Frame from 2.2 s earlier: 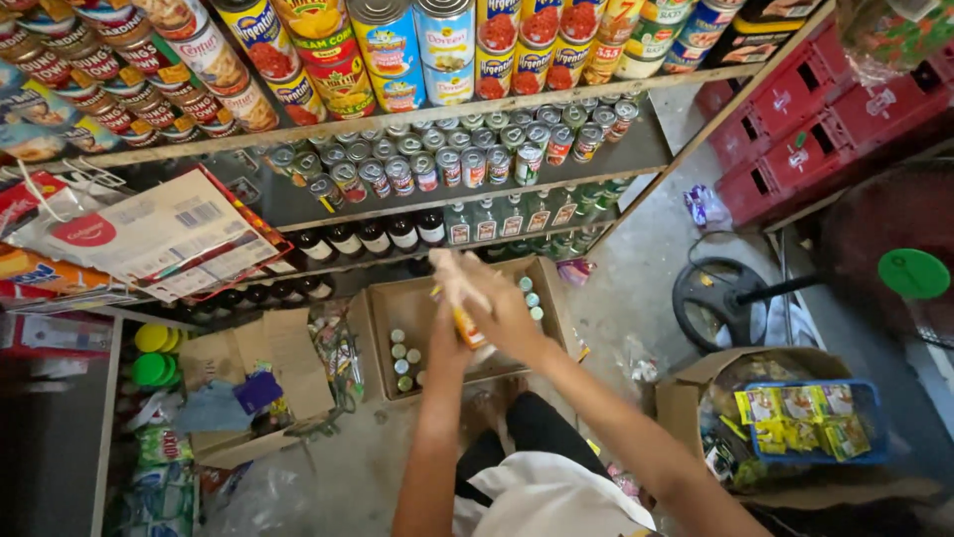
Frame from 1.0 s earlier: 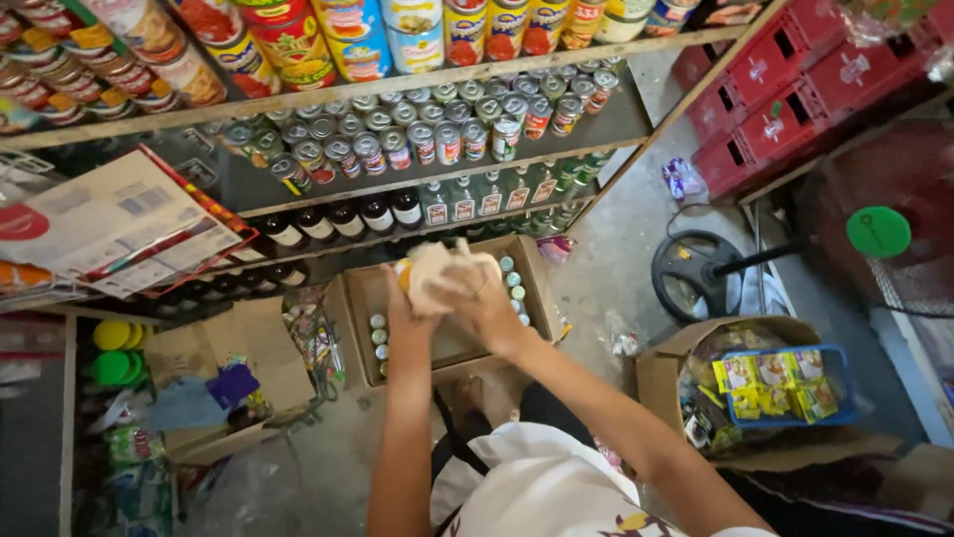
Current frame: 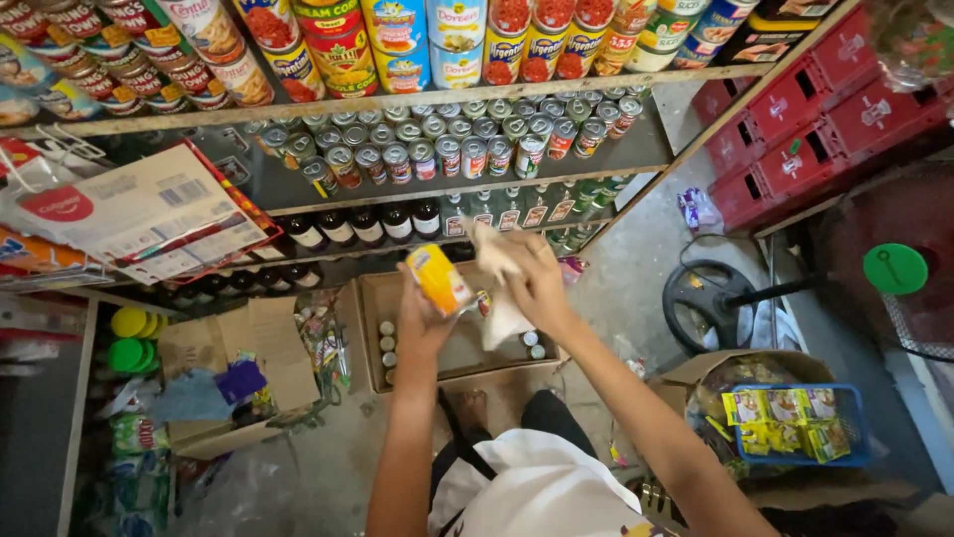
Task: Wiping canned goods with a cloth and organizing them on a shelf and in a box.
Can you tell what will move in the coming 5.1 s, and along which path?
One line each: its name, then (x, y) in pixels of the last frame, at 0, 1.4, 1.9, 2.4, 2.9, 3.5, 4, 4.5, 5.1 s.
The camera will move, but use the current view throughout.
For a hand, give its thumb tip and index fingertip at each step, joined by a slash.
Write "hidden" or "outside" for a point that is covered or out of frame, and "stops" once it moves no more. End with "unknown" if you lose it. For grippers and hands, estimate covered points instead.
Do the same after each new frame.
beige wiping cloth: (499, 286) (457, 246) (541, 255) (613, 289) (619, 229) (574, 182) (548, 229) (587, 183) (605, 210)
yellow Argentina can: (440, 280) (459, 295) (519, 301) (601, 208) (631, 146) (625, 121) stops
green and yellow sardine can: (528, 158) (528, 158) (528, 158) (528, 158) (528, 158) (528, 158) (520, 155) (542, 181) (575, 224)
left hand: (399, 267)/(438, 260) (429, 271)/(469, 281) (506, 286)/(516, 292) (595, 237)/(584, 200) (628, 169)/(611, 141) (557, 163)/(546, 152) (530, 175)/(500, 144) (549, 195)/(520, 166) (586, 253)/(568, 205)
right hand: (507, 272)/(496, 243) (465, 239)/(455, 250) (538, 248)/(532, 244) (587, 243)/(598, 209) (624, 172)/(636, 158) (576, 175)/(579, 156) (526, 195)/(529, 155) (600, 168)/(597, 159) (594, 222)/(587, 212)

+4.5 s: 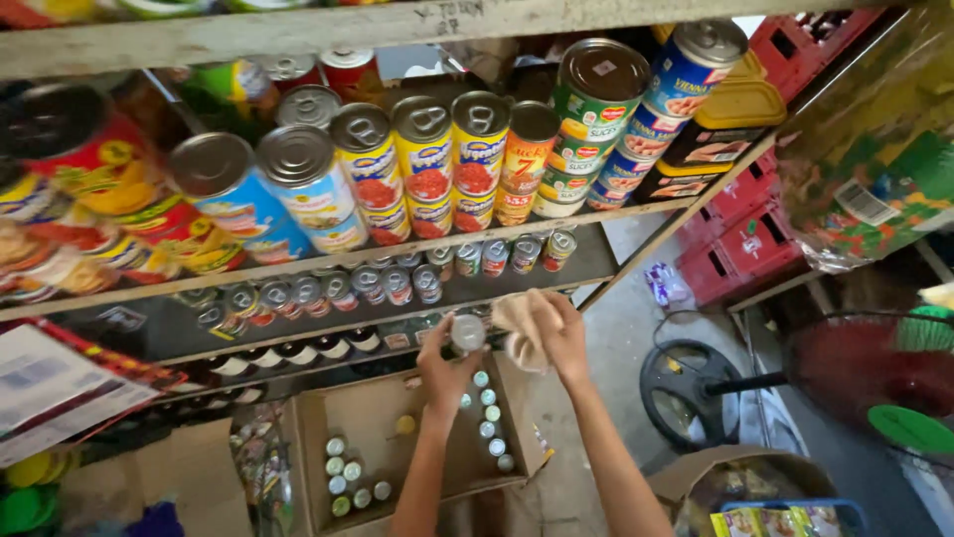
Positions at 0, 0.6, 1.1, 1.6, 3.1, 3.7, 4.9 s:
beige wiping cloth: (523, 324) (520, 392) (493, 407) (469, 420) (321, 450) (330, 478) (442, 517)
green and yellow sardine can: (467, 334) (483, 415) (455, 406) (429, 396) (341, 484) (352, 480) (428, 467)
left hand: (481, 342)/(448, 312) (508, 436)/(483, 380) (433, 384)/(446, 375) (397, 383)/(442, 369) (339, 451)/(334, 408) (318, 447)/(360, 417) (405, 429)/(434, 429)
right hand: (535, 308)/(532, 296) (510, 405)/(498, 398) (493, 404)/(482, 380) (482, 429)/(463, 414) (332, 471)/(319, 435) (329, 503)/(343, 453) (453, 405)/(436, 399)

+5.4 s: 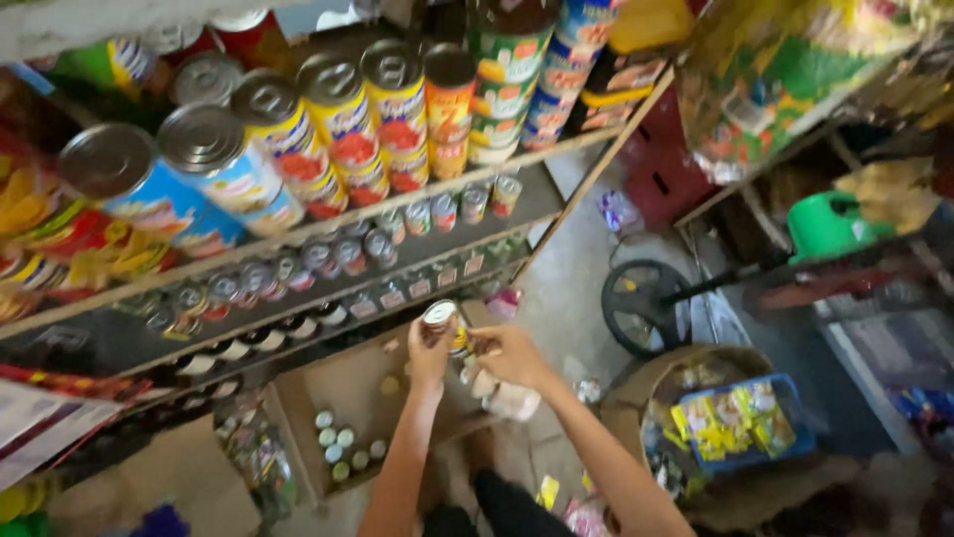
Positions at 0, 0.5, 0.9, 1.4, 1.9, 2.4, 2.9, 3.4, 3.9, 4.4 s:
beige wiping cloth: (504, 394) (518, 308) (520, 304) (485, 369) (442, 421) (419, 409) (400, 408) (409, 419) (425, 412) (401, 388)
green and yellow sardine can: (446, 327) (503, 206) (499, 199) (467, 234) stops
green and yellow sardine can: (377, 449) (377, 449) (377, 449) (377, 449) (377, 449) (380, 434) (383, 417) (388, 394) (388, 373) (333, 364)
blue-labelled can: (359, 461) (359, 461) (359, 461) (359, 461) (359, 461) (358, 447) (357, 429) (356, 407) (360, 410) (363, 410)
left hand: (446, 319)/(440, 319) (512, 236)/(487, 218) (505, 236)/(489, 228) (451, 355)/(448, 354) (392, 440)/(379, 441) (383, 429)/(371, 431) (380, 418)/(366, 416) (377, 403)/(353, 395) (390, 404)/(367, 386) (394, 430)/(383, 382)
right hand: (480, 360)/(468, 333) (501, 271)/(511, 240) (500, 262)/(510, 229) (481, 338)/(478, 334) (419, 442)/(408, 407) (404, 436)/(402, 421) (405, 430)/(396, 410) (395, 408)/(399, 376) (405, 380)/(393, 335) (364, 375)/(334, 332)

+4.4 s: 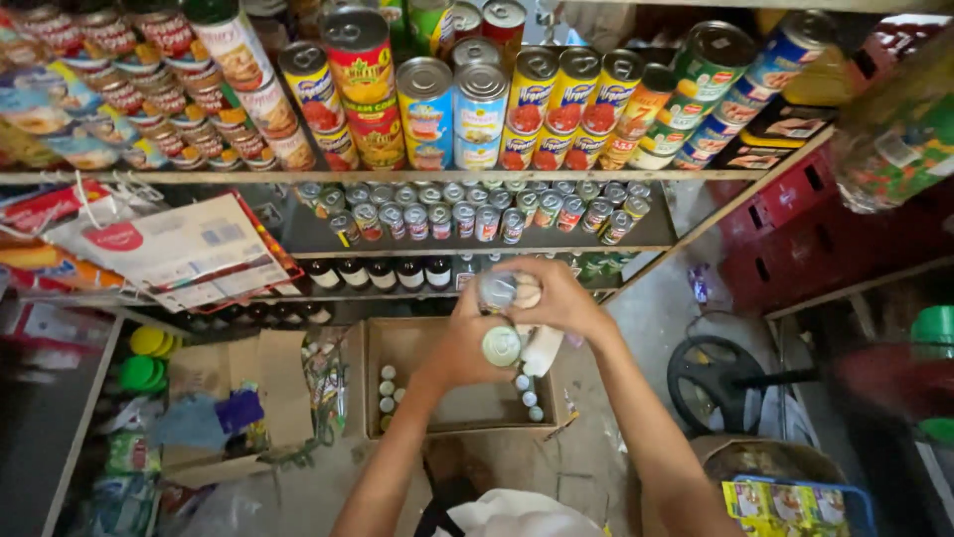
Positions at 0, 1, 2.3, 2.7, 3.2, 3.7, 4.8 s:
beige wiping cloth: (540, 337) (483, 279) (477, 331) (440, 321) (476, 312) (475, 321) (575, 390)
green and yellow sardine can: (496, 292) (470, 306) (449, 315) (455, 328) (462, 343) (459, 346) (543, 308)
blue-labelled can: (501, 346) (485, 352) (426, 354) (436, 369) (440, 376) (438, 379) (522, 352)
left hand: (514, 379)/(517, 332) (503, 371)/(497, 322) (393, 327)/(424, 321) (410, 349)/(438, 326) (416, 355)/(443, 344) (414, 358)/(445, 345) (508, 334)/(517, 319)
right hand: (511, 316)/(497, 271) (486, 288)/(469, 278) (480, 368)/(474, 352) (446, 329)/(435, 306) (492, 319)/(489, 319) (453, 329)/(464, 303) (537, 335)/(542, 311)

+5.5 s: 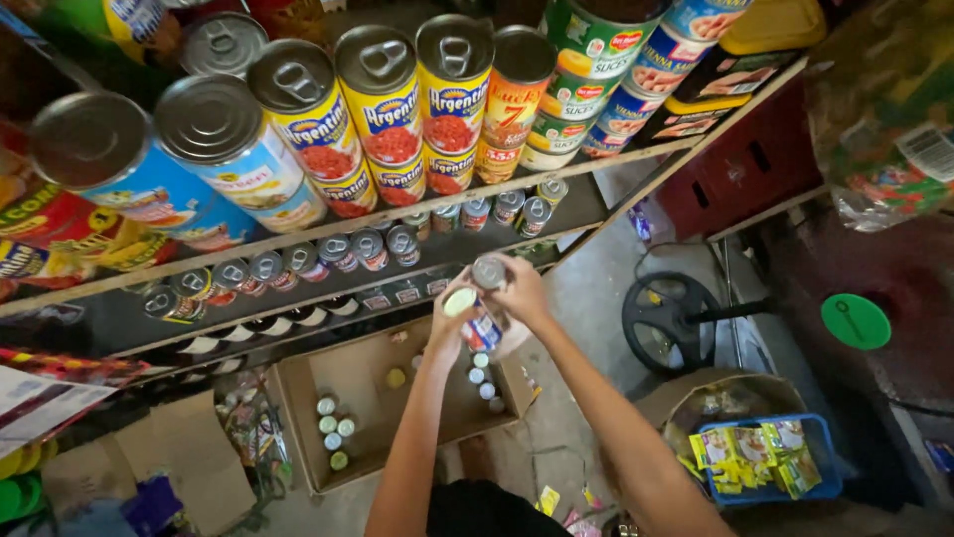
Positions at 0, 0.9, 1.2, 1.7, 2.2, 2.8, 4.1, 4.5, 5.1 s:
beige wiping cloth: (511, 337) (511, 321) (516, 285) (435, 329) (361, 371) (308, 453) (238, 450) (254, 449) (206, 446)
green and yellow sardine can: (489, 274) (494, 227) stops
blue-labelled can: (473, 319) (483, 269) (474, 293) (424, 358) (321, 401) (290, 460) (217, 397) (263, 375) hidden
left hand: (481, 314)/(477, 292) (491, 252)/(488, 244) (465, 258)/(464, 264) (453, 372)/(431, 330) (360, 422)/(322, 374) (332, 462)/(297, 427) (228, 440)/(244, 376) (230, 382)/(288, 364) (278, 397)/(301, 369)
right hand: (482, 292)/(488, 256) (490, 253)/(498, 244) (528, 263)/(532, 259) (442, 330)/(433, 311) (367, 393)/(366, 359) (307, 474)/(311, 440) (265, 488)/(236, 477) (303, 486)/(260, 479) (222, 491)/(178, 454)

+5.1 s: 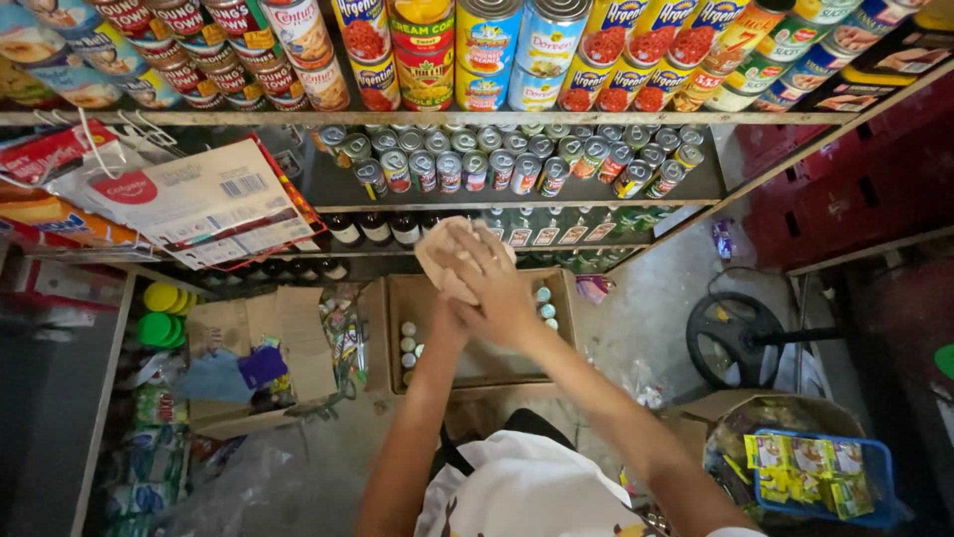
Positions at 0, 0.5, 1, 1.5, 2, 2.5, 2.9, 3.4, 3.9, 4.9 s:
beige wiping cloth: (452, 254) (460, 268) (450, 264) (451, 270) (463, 265) (474, 264) (479, 279) (481, 285) (556, 336) (605, 250)
blue-labelled can: hidden hidden (454, 309) (430, 288) (457, 301) hidden hidden hidden (473, 269) (608, 190)
left hand: (451, 269)/(468, 253) (429, 274)/(450, 257) (420, 274)/(443, 257) (413, 269)/(443, 258) (444, 271)/(460, 264) (451, 271)/(467, 260) (451, 271)/(461, 263) (484, 297)/(486, 282) (488, 283)/(462, 253) (599, 205)/(603, 171)
right hand: (450, 294)/(439, 251) (465, 306)/(446, 269) (466, 287)/(465, 250) (455, 292)/(452, 259) (473, 306)/(461, 276) (486, 307)/(471, 287) (490, 321)/(476, 316) (491, 334)/(491, 331) (538, 291)/(543, 275) (606, 221)/(616, 186)

